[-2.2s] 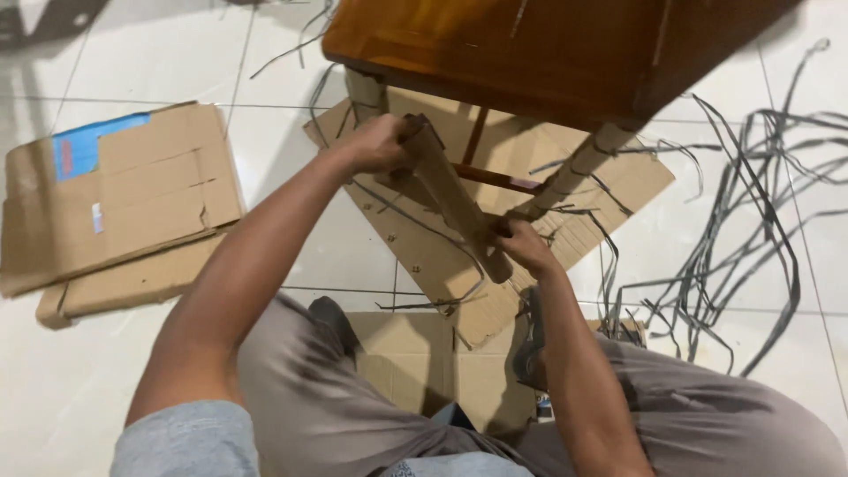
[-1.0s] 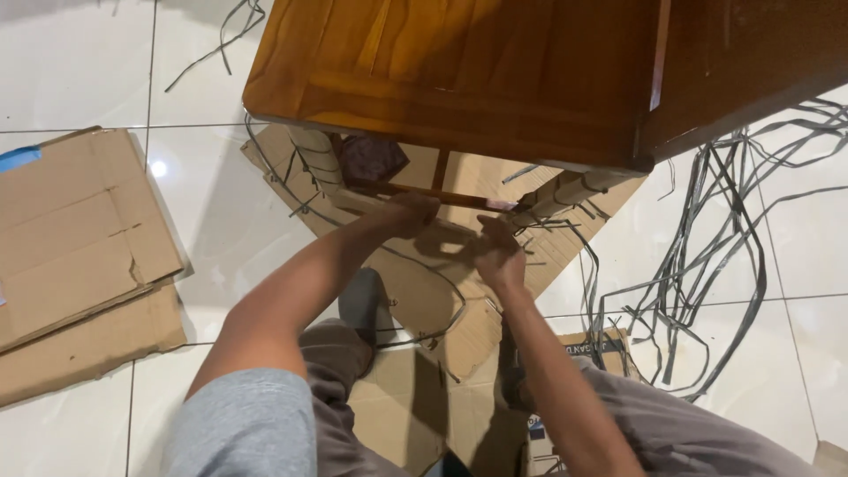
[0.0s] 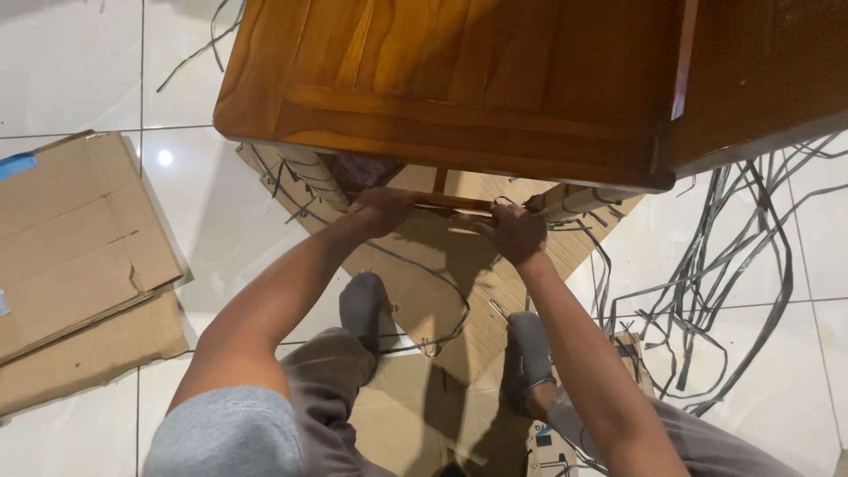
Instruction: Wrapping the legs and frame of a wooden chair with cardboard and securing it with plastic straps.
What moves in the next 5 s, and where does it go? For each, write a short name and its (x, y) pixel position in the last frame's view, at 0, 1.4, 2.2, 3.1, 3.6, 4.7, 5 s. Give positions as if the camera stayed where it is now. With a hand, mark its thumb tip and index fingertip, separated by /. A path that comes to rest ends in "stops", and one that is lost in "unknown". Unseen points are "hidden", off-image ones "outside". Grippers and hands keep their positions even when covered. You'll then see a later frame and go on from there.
folded cardboard strip: (435, 216) (446, 192) (446, 208) (428, 211) (420, 215) stops
short dark plastic strap: hidden hidden hidden (502, 267) (493, 271) (490, 246) (497, 236)
left hand: (402, 207)/(420, 198) (415, 192)/(402, 188) (399, 219)/(402, 189) (483, 232)/(492, 214) (485, 231)/(490, 212) (501, 208)/(490, 205) (503, 212)/(490, 204)
right hand: (474, 229)/(496, 226) (485, 200)/(497, 198) (493, 217)/(493, 200) (511, 264)/(509, 252) (501, 275)/(498, 270) (496, 239)/(499, 247) (501, 251)/(489, 251)

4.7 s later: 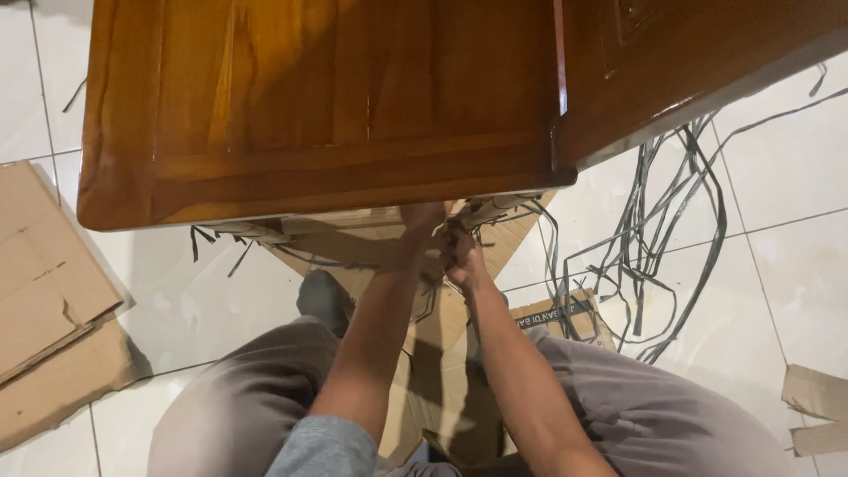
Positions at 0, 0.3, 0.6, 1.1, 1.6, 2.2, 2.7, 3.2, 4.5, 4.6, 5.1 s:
short dark plastic strap: (448, 232) (454, 220) (455, 215) (455, 217) (457, 215) (456, 206) (459, 205) (461, 201) (467, 194) (468, 195) (448, 197)
left hand: (454, 192)/(444, 191) (457, 196)/(444, 190) (457, 201)/(455, 197) (460, 205)/(456, 200) (461, 209)/(459, 204) (461, 210)/(457, 209) (457, 208)/(456, 203) (453, 206)/(454, 199) (456, 175)/(449, 184) (458, 169)/(452, 179) (445, 161)/(446, 173)
right hand: (451, 224)/(454, 232) (460, 235)/(449, 236) (462, 232)/(455, 239) (468, 233)/(464, 225) (465, 231)/(459, 225) (454, 216)/(455, 215) (468, 207)/(475, 206) (466, 210)/(472, 208) (463, 207)/(468, 206) (463, 207)/(467, 205) (448, 214)/(447, 205)

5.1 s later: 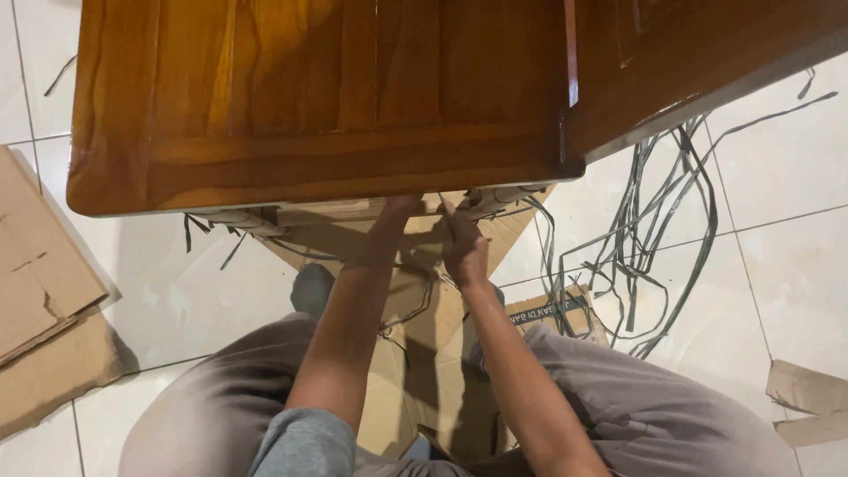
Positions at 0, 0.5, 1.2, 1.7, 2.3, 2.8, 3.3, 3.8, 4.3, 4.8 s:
short dark plastic strap: (441, 203) (435, 211) (428, 214) (440, 209) (445, 199) stops
left hand: (439, 165)/(440, 177) (421, 192)/(424, 201) (423, 225)/(420, 223) (440, 226)/(433, 232) (446, 206)/(441, 206) (448, 203)/(454, 193) (448, 201)/(453, 199) (448, 201)/(448, 197) (453, 210)/(447, 202) (453, 202)/(445, 197)
right hand: (442, 220)/(440, 211) (448, 224)/(441, 196) (437, 221)/(432, 194) (439, 215)/(445, 210) (450, 206)/(450, 203) (451, 208)/(451, 207) (451, 204)/(457, 206) (450, 213)/(445, 211) (455, 210)/(452, 207) (452, 209)/(454, 204)

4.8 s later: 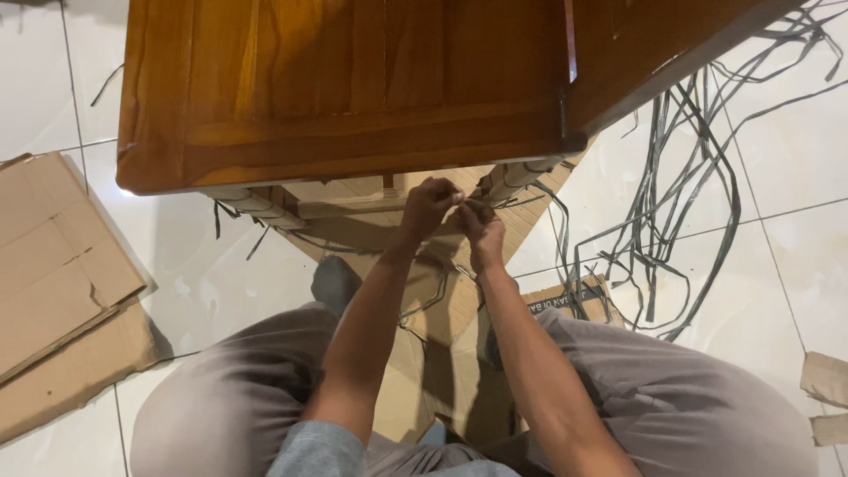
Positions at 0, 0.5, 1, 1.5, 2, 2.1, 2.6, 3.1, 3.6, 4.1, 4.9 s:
left hand: (464, 200)/(457, 195) (459, 187)/(453, 188) (456, 191)/(453, 191) (460, 196)/(456, 195) (456, 201)/(458, 198) (455, 202)/(458, 199) (455, 203)/(459, 199) (455, 198)/(459, 195) (456, 199)/(461, 196) (457, 198)/(459, 196) (449, 191)/(451, 188)

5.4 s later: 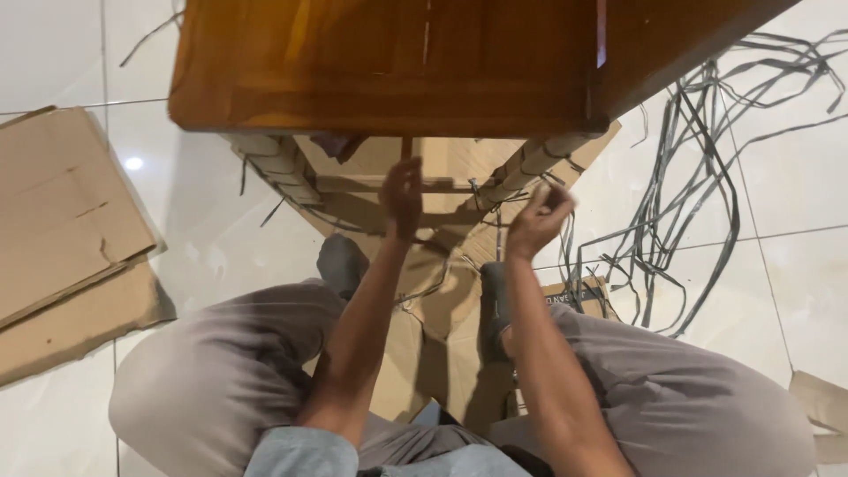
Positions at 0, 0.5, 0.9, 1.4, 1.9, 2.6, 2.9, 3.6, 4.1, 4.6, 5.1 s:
varnished wooden chair: (411, 73) (417, 70) (404, 74) (373, 70) (359, 93) (389, 100) stops
long dark plastic strap: (417, 241) (417, 241) (417, 241) (417, 241) (417, 241) (417, 241) (417, 241) (488, 197) (516, 211) (508, 255) (510, 252)
left hand: (416, 172)/(419, 161) (232, 113)/(205, 110) (198, 108)/(222, 95) (165, 123)/(172, 99) (212, 221)/(204, 184) (496, 232)/(493, 234) (525, 253)/(523, 253) (479, 261)/(470, 254) (528, 272)/(532, 262) (476, 233)/(485, 233) (492, 243)/(505, 250)
right hand: (540, 185)/(552, 183) (593, 153)/(616, 127) (565, 161)/(605, 130) (540, 107)/(555, 81) (532, 91)/(525, 62) (510, 207)/(512, 208) (524, 242)/(525, 243) (535, 259)/(533, 259) (537, 229)/(532, 232) (540, 291)/(544, 299) (523, 278)/(514, 262)

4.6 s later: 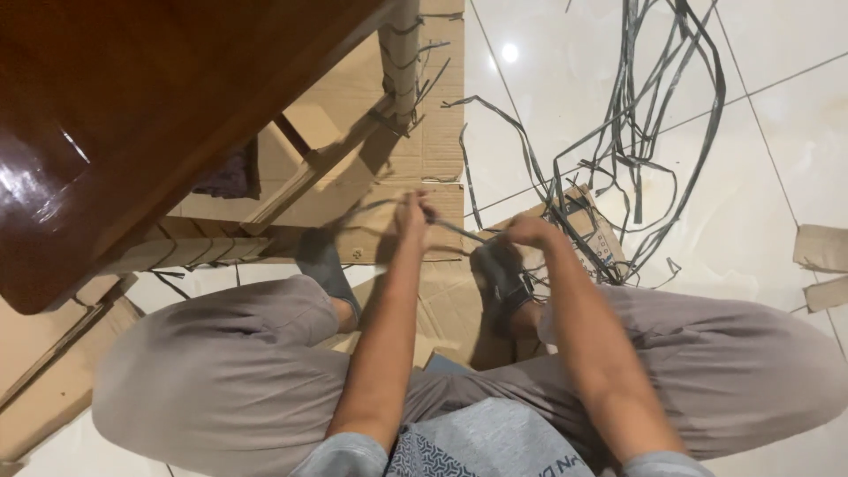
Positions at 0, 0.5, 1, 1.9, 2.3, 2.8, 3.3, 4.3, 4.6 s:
long dark plastic strap: (431, 220) (432, 215) (474, 238) (545, 227) (585, 230) stops
thin dark plastic strap: hidden hidden hidden (460, 221) (460, 217) (459, 219) (447, 191) (415, 210) (399, 191)
left hand: (414, 194)/(424, 191) (436, 198)/(452, 200) (405, 201)/(420, 205) (450, 219)/(451, 220) (459, 235)/(458, 226) (452, 233)/(451, 227) (453, 194)/(452, 195) (395, 187)/(395, 192) (408, 188)/(403, 194)
right hand: (499, 233)/(506, 238) (471, 229)/(461, 212) (552, 257)/(559, 263) (537, 247)/(537, 245) (463, 217)/(462, 213) (466, 208)/(471, 206) (458, 196)/(457, 198) (463, 192)/(466, 185) (411, 199)/(412, 190)

